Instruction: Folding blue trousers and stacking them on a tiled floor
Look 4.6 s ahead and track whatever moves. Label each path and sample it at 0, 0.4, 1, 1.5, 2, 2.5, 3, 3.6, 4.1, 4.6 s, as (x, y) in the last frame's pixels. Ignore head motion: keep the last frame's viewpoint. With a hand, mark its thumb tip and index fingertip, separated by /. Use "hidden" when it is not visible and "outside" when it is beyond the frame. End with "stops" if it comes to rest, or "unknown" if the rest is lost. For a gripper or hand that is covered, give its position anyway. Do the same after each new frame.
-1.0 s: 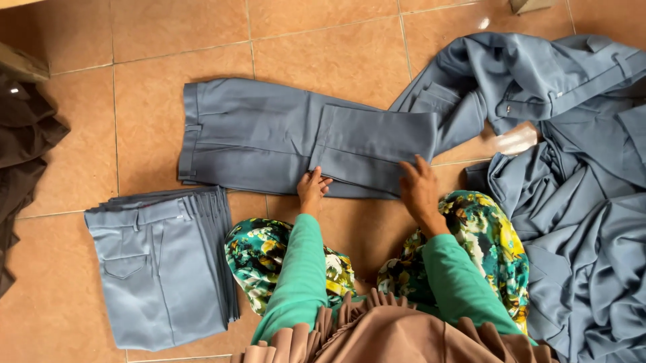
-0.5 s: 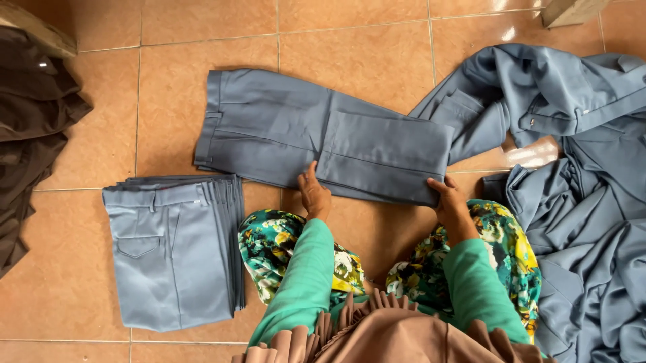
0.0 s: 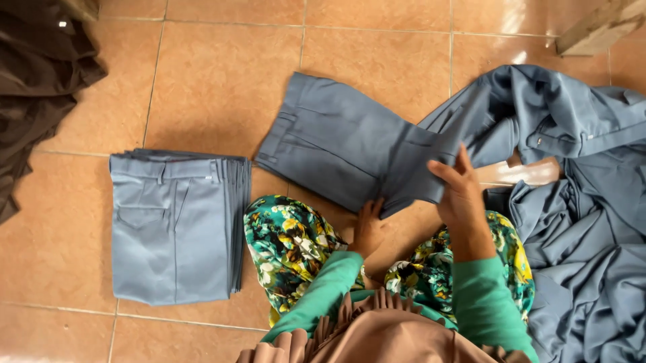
blue trousers: (353, 149) (346, 151) (360, 157) (356, 157) (357, 159) (323, 154) (357, 160) (372, 193) (225, 160) (173, 224)
left hand: (388, 225)/(381, 198) (379, 212)/(379, 222) (316, 170)/(306, 166) (308, 178)/(283, 166) (326, 174)/(321, 177) (370, 138)/(331, 118) (361, 198)/(360, 216) (369, 201)/(354, 189) (169, 211)/(166, 203) (174, 282)/(166, 285)
right hand: (428, 162)/(447, 129) (349, 178)/(355, 151) (397, 202)/(387, 176) (374, 213)/(376, 185) (373, 226)/(382, 186) (354, 215)/(354, 197) (379, 209)/(380, 201) (408, 170)/(402, 174) (276, 102)/(274, 80) (222, 186)/(223, 166)

